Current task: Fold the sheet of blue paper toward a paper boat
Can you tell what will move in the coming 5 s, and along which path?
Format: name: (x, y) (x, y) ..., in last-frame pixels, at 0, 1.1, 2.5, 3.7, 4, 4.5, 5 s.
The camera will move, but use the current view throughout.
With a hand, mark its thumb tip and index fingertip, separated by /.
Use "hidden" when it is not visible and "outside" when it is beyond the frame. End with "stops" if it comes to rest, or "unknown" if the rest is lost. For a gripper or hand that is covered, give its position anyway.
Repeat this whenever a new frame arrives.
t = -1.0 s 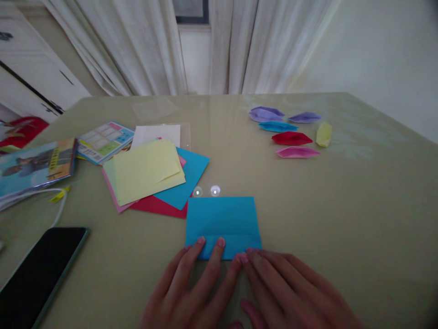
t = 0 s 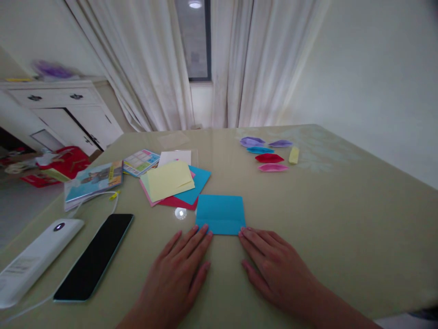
left hand: (206, 262)/(215, 234) (223, 246)/(227, 223) (224, 237)/(226, 223) (219, 223)/(222, 224) (224, 236)/(224, 223) (235, 264)/(225, 229) (234, 259)/(225, 230)
right hand: (245, 258)/(236, 237) (236, 240)/(231, 216) (238, 229)/(235, 222) (235, 216)/(240, 217) (236, 215)/(236, 213) (236, 215)/(234, 217) (236, 218)/(233, 215)

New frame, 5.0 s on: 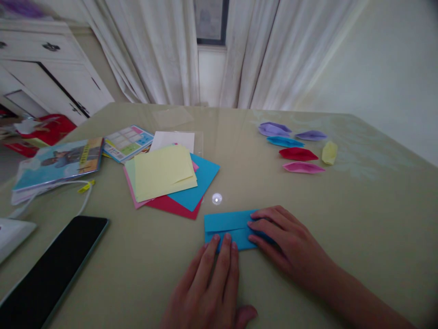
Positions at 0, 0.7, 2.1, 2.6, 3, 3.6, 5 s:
left hand: (248, 297)/(236, 250) (250, 309)/(235, 245) (249, 318)/(238, 243) (250, 316)/(238, 241) (247, 313)/(237, 242) (243, 310)/(239, 244) (239, 308)/(245, 250)
right hand: (252, 236)/(247, 229) (260, 239)/(244, 229) (257, 245)/(244, 231) (259, 246)/(245, 232) (258, 245)/(244, 231) (268, 242)/(257, 229) (271, 237)/(266, 233)

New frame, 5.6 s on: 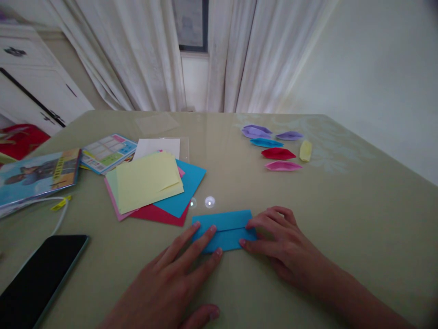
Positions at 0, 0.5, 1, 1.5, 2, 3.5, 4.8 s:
creased blue paper sheet: (223, 231) (223, 232) (220, 224) (219, 229) (229, 241) (222, 236) (221, 236)
left hand: (211, 302)/(223, 254) (202, 254)/(207, 248) (199, 238)/(204, 226) (200, 253)/(208, 252) (194, 271)/(223, 261) (213, 283)/(229, 273) (208, 303)/(233, 294)
right hand: (256, 240)/(240, 246) (252, 246)/(240, 249) (244, 238)/(238, 224) (246, 234)/(242, 232) (234, 269)/(226, 264) (241, 271)/(241, 273) (241, 271)/(243, 270)

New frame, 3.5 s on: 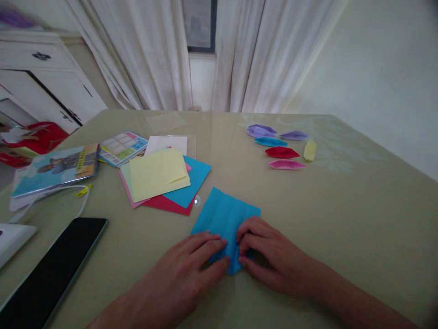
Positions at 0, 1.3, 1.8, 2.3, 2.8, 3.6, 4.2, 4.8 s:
left hand: (216, 268)/(231, 260) (211, 284)/(235, 278) (219, 298)/(239, 277) (220, 300)/(239, 280) (223, 295)/(238, 279) (228, 295)/(239, 281) (228, 300)/(246, 275) (205, 267)/(220, 268)
right hand: (243, 259)/(242, 261) (242, 259)/(244, 258) (242, 259)/(244, 258) (242, 255)/(242, 256) (243, 256)/(241, 256) (252, 253)/(247, 235) (253, 254)/(251, 240) (251, 255)/(241, 228)

